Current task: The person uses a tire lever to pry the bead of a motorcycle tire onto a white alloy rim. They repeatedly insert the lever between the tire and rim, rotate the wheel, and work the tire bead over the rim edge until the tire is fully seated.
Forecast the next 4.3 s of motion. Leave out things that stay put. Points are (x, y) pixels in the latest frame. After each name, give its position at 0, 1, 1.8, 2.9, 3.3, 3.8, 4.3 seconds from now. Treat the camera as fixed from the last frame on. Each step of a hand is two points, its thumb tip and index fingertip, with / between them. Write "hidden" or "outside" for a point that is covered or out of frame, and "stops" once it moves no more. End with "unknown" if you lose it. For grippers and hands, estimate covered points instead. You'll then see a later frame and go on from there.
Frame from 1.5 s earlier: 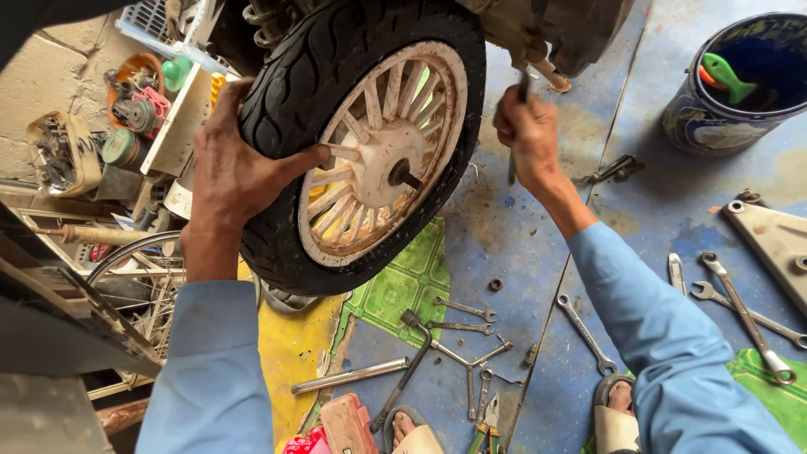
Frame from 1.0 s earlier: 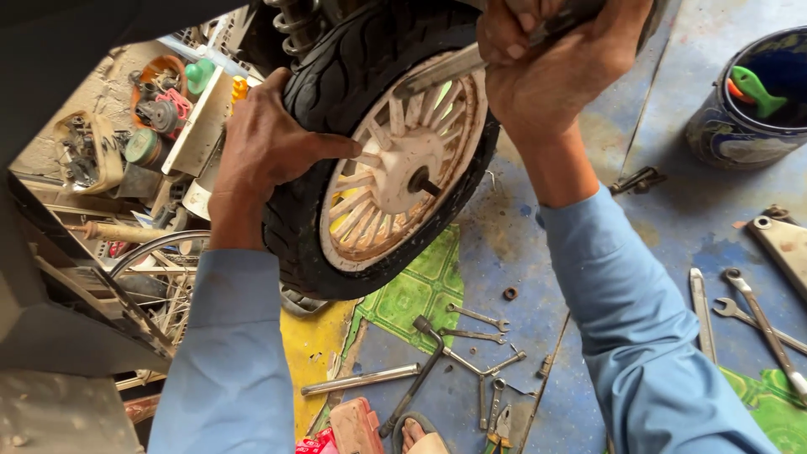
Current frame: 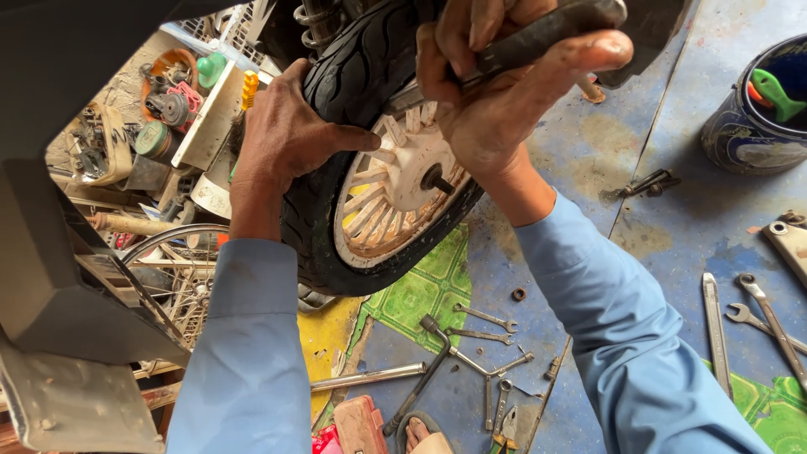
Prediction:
flat steel tire lever: (511, 53) (432, 122) (486, 77) (455, 136) (529, 60) (570, 104) (494, 265)
left hand: (370, 148)/(297, 62) (368, 151)/(298, 65) (368, 148)/(300, 60) (367, 147)/(296, 59) (367, 147)/(298, 60) (368, 148)/(298, 60) (370, 140)/(316, 63)
right hand: (622, 77)/(478, 44) (444, 126)/(403, 95) (526, 130)/(446, 76) (516, 134)/(454, 105) (584, 82)/(506, 59) (630, 71)/(573, 96) (485, 225)/(482, 228)

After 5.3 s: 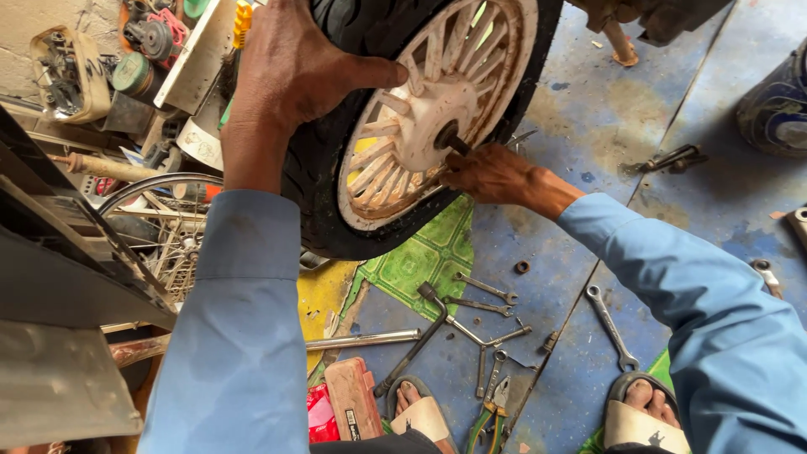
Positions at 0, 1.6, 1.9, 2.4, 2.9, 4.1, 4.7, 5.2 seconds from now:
flat steel tire lever: (473, 173) (453, 191) (453, 213) (431, 267) (389, 273) (464, 241) (530, 264) (530, 264)
left hand: (392, 80)/outside (395, 81)/(340, 17) (390, 83)/(345, 26) (398, 76)/(351, 35) (378, 99)/(301, 12) (336, 206)/(307, 160) (343, 196)/(292, 134) (336, 184)/(321, 117)
right hand: (469, 179)/(441, 178) (436, 206)/(461, 195) (437, 222)/(462, 231) (421, 269)/(439, 289) (377, 269)/(380, 293) (449, 253)/(460, 243) (297, 100)/(319, 14) (305, 69)/outside

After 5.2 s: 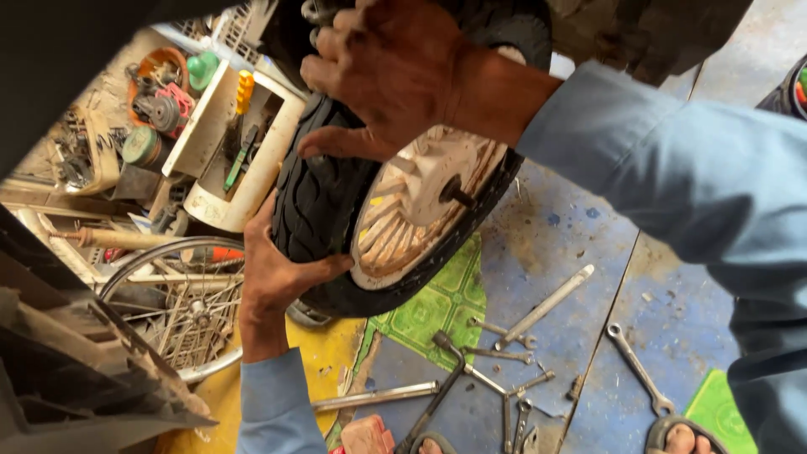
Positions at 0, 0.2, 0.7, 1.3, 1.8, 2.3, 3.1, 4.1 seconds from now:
left hand: (347, 256)/(329, 190) (348, 255)/(325, 185) (343, 259)/(325, 185) (344, 250)/(323, 171) (357, 277)/(315, 235) (351, 275)/(319, 240) (367, 210)/(287, 145) (371, 214)/(321, 162)
right hand: (313, 153)/(339, 67) (317, 141)/(342, 65) (325, 181)/(353, 81) (337, 181)/(342, 60) (333, 179)/(353, 100) (295, 207)/(290, 115) (390, 83)/(381, 20) unknown

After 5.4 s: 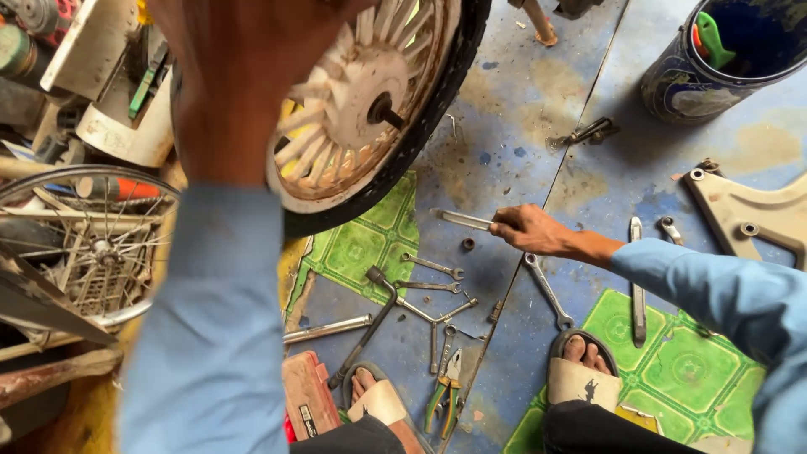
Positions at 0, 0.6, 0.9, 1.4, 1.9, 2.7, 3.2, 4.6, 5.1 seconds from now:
white motorcycle wheel with black tire: hidden (338, 86) (334, 91) (338, 81) (343, 68) (346, 70) (344, 73) (333, 85) (332, 84)
flat steel tire lever: (492, 226) (483, 236) (469, 244) (465, 215) (385, 162) (361, 163) (358, 178) (286, 258) (409, 250)
right hand: (491, 229)/(496, 234) (496, 229)/(497, 250) (481, 241)/(482, 254) (474, 220)/(480, 217) (397, 174)/(398, 166) (363, 181)/(356, 172) (369, 198)/(391, 200) (276, 279)/(282, 299) (423, 259)/(428, 255)

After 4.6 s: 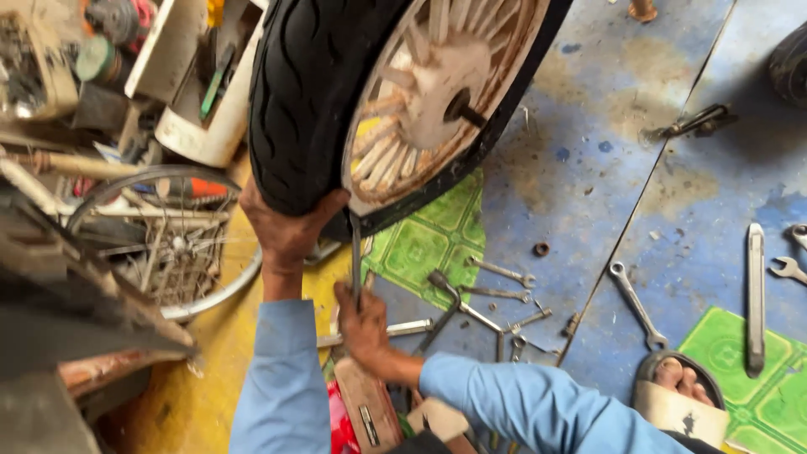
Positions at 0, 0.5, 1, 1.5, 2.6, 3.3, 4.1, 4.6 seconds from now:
white motorcycle wheel with black tire: (414, 82) (416, 81) (418, 70) (403, 74) (422, 65) (420, 63) (410, 68) (422, 62)
flat steel tire lever: (356, 267) (483, 259) (551, 258) (551, 258) (604, 96) hidden hidden (403, 20)
left hand: (347, 191)/(306, 155) (350, 191)/(295, 143) (358, 189)/(282, 127) (371, 88)/(309, 18) (379, 89)/(294, 18) (370, 115)/(285, 39) (364, 125)/(288, 30) (382, 128)/(365, 108)
right hand: (342, 285)/(347, 304) (491, 265)/(496, 260) (523, 228)/(538, 221) (592, 248)/(596, 239) (595, 114)/(591, 112) outside outside (571, 64)/(455, 38)

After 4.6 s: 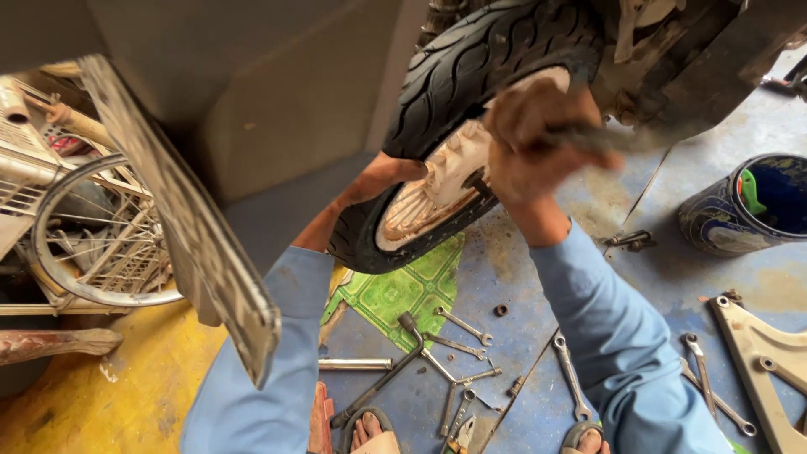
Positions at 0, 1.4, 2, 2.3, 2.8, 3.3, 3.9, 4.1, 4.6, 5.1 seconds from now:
flat steel tire lever: (574, 135) (627, 127) (689, 143) (647, 130) (492, 238) (462, 212) (466, 213) (450, 221) (457, 233) (458, 247)
left hand: (425, 177)/(406, 159) (426, 169)/(408, 106) (430, 167)/(400, 104) (428, 168)/(398, 97) (444, 145)/(405, 63) (416, 271)/(411, 237) (413, 268)/(392, 254) (387, 248)/(312, 228) (373, 241)/(307, 220) (371, 241)/(308, 221)
right hand: (600, 173)/(525, 137) (631, 159)/(549, 127) (668, 160)/(571, 125) (627, 181)/(572, 187) (487, 247)/(472, 238) (471, 223)/(455, 216) (476, 234)/(433, 218) (451, 239)/(432, 214) (453, 240)/(468, 249) (449, 257)/(479, 270)

